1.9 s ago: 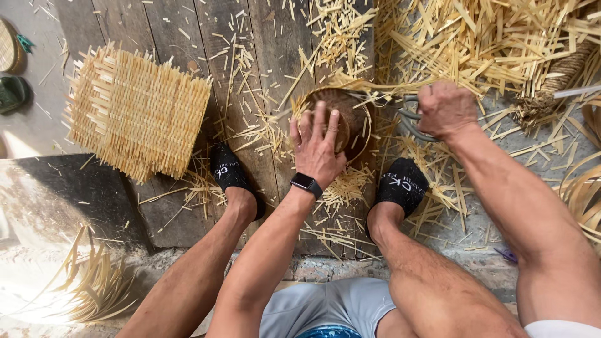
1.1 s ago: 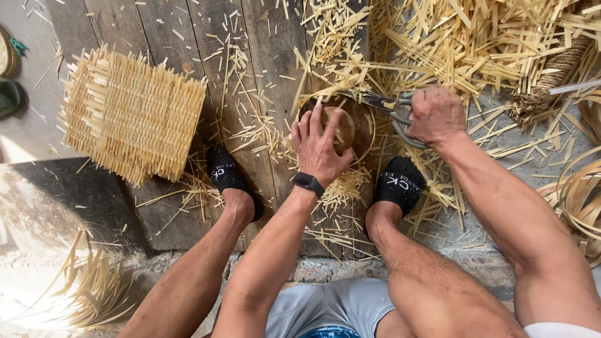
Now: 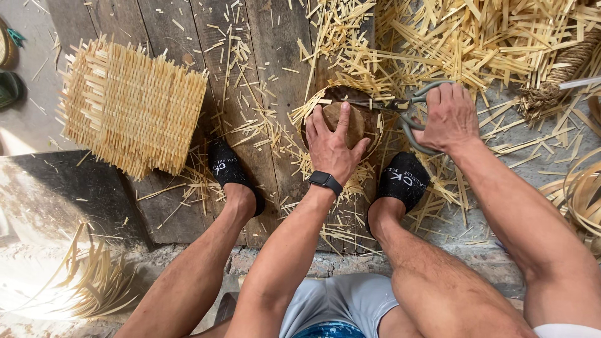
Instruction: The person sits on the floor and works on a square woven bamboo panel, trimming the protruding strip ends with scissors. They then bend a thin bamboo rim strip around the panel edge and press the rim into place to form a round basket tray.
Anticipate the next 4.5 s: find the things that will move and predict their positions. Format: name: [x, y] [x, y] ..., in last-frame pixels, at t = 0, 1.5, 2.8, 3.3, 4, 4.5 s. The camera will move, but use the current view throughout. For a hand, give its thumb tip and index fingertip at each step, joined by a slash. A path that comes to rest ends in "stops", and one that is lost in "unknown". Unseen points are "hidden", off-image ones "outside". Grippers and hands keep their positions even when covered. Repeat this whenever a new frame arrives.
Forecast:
large metal scissors: [398, 108] [394, 101] [455, 83] [461, 81] stops
left hand: [366, 141]/[348, 101] [365, 148]/[338, 101] [330, 120]/[319, 83] [237, 117]/[315, 69] [315, 86]/[326, 70] [339, 91]/[333, 89]
right hand: [407, 124]/[435, 102] [410, 111]/[432, 100] [442, 96]/[476, 96] [374, 125]/[383, 113] [375, 127]/[379, 117] [380, 124]/[382, 122]

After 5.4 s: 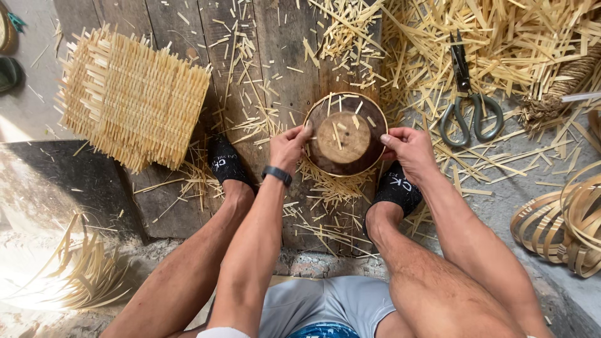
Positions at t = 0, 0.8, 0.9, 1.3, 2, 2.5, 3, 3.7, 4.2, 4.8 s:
round dark wooden mold: [346, 134] [364, 137] [368, 131] [391, 137] [340, 115] [330, 112] [330, 112] hidden hidden hidden
round woven bamboo tray: [346, 134] [344, 128] [349, 122] [320, 137] hidden hidden hidden hidden hidden outside
woven bamboo panel: [148, 101] [148, 101] [148, 101] [148, 101] [148, 101] [138, 85] [148, 86] [321, 113] [325, 118] [325, 137]
left hand: [306, 130]/[304, 129] [336, 156]/[334, 127] [339, 149]/[338, 125] [296, 149]/[295, 153] [305, 100]/[303, 92] [191, 113]/[167, 107] [147, 120]/[144, 126] [277, 117]/[277, 119] [290, 126]/[274, 113] [232, 126]/[213, 119]
right hand: [383, 137]/[381, 133] [351, 157]/[376, 111] [355, 149]/[377, 109] [416, 146]/[402, 120] [375, 115]/[361, 112] [377, 134]/[372, 132] [374, 140]/[369, 138] [379, 109]/[373, 106] [368, 118]/[372, 113] outside

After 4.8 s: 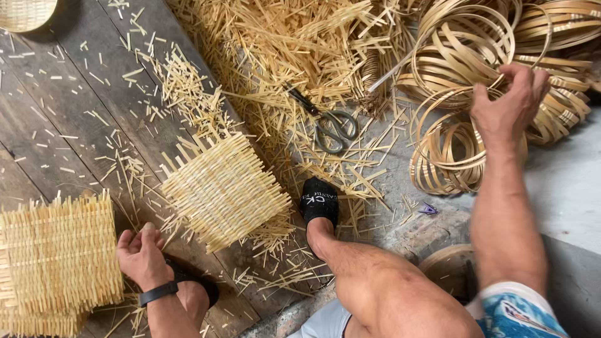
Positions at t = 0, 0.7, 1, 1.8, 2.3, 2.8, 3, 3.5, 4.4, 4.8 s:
bamboo rim hoop: [507, 47] [479, 77] [499, 77] [287, 273] [201, 210] [224, 211] [224, 217] [235, 205] [228, 173] [230, 173]
left hand: [148, 226]/[129, 230] [144, 216]/[131, 214] [144, 211]/[128, 207] [174, 214]/[214, 244] [98, 229]/[120, 222] [162, 189]/[165, 212] [160, 187]/[170, 206] [168, 182]/[186, 190] [195, 187]/[190, 186] [200, 190]/[193, 189]
right hand: [479, 85]/[500, 75] [439, 94]/[443, 98] [479, 87]/[483, 73] [214, 255]/[227, 243] [247, 138]/[237, 157] [231, 145]/[265, 161] [235, 145]/[246, 170] [244, 161]/[255, 168] [253, 148]/[253, 143] [252, 146]/[254, 143]

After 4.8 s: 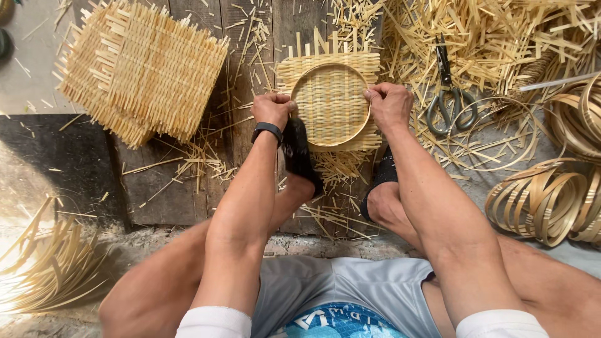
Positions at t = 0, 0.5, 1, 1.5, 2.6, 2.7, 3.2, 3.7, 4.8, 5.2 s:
large metal scissors: [448, 88] [448, 88] [448, 88] [448, 88] [448, 88] [448, 88] [444, 81] [438, 132] [399, 97] [400, 97]
round dark wooden mold: hidden hidden hidden hidden [340, 89] [335, 95] [337, 107] [348, 89] [357, 106] [351, 104]
woven bamboo panel: [330, 100] [330, 100] [341, 84] [330, 95] [335, 95] [335, 95] [335, 95] [356, 84] [359, 103] [353, 99]
left hand: [293, 104]/[287, 100] [295, 103]/[290, 98] [333, 67]/[333, 60] [335, 65]/[336, 66] [339, 122]/[350, 100] [344, 141]/[343, 112] [362, 124]/[343, 78] [373, 114]/[355, 60] [360, 135]/[368, 83] [362, 131]/[359, 81]
right hand: [368, 92]/[370, 90] [370, 90]/[373, 88] [320, 144]/[315, 105] [330, 88]/[332, 68] [447, 100]/[455, 94] [433, 105]/[451, 92] [438, 112]/[462, 93] [421, 151]/[435, 152] [413, 110]/[427, 110] [401, 111]/[430, 100]

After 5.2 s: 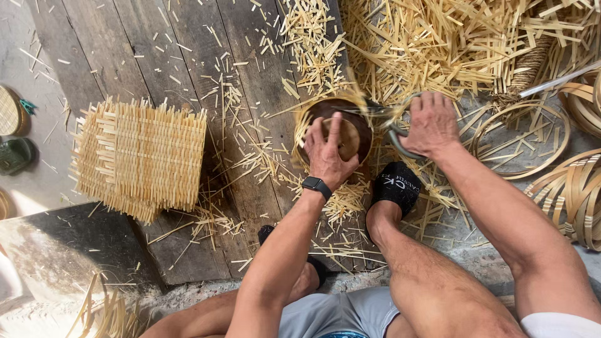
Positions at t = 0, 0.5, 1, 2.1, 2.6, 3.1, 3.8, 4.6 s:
large metal scissors: [387, 115] [379, 116] [387, 120] [374, 116] [376, 122] [377, 121] [436, 91] [436, 89]
round dark wooden mold: [336, 135] [336, 143] [334, 142] [332, 139] [331, 143] [330, 146] [330, 147] [334, 154]
woven bamboo panel: [335, 133] [334, 142] [333, 140] [331, 139] [330, 143] [329, 145] [330, 147] [335, 154]
left hand: [355, 158]/[337, 113] [336, 171]/[354, 128] [351, 162]/[337, 119] [349, 160]/[338, 117] [338, 170]/[342, 126] [335, 171]/[341, 126] [344, 158]/[318, 124] [310, 123]/[301, 118]
right hand: [393, 126]/[422, 109] [394, 125]/[417, 116] [410, 117]/[422, 119] [413, 104]/[414, 107] [405, 129]/[418, 129] [401, 118]/[409, 121] [421, 112]/[456, 97] [364, 147]/[372, 141]

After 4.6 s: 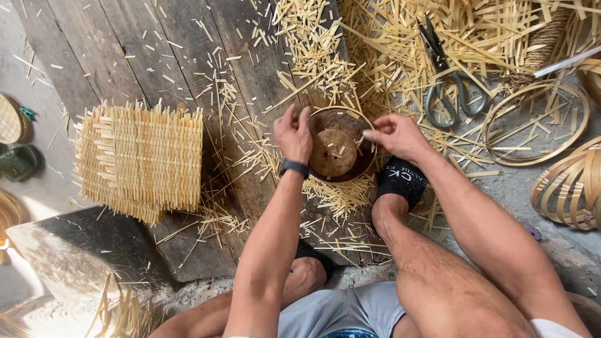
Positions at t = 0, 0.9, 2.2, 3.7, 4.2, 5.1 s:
round dark wooden mold: [337, 145] [336, 143] [405, 128] [326, 130] hidden hidden
woven bamboo panel: [337, 145] [338, 142] [286, 113] hidden hidden hidden
woven bamboo panel: [153, 160] [153, 160] [153, 160] [239, 95] [314, 119] [310, 118]
bamboo rim hoop: [337, 145] [338, 142] [286, 113] hidden hidden hidden
left hand: [310, 113]/[301, 109] [326, 170]/[324, 168] [277, 142]/[282, 139] [262, 161]/[268, 137] [275, 133]/[264, 131] [256, 141]/[260, 140]
right hand: [368, 136]/[376, 128] [372, 153]/[371, 151] [437, 132]/[418, 114] [374, 103]/[361, 106] [353, 122]/[358, 113] [364, 101]/[368, 94]

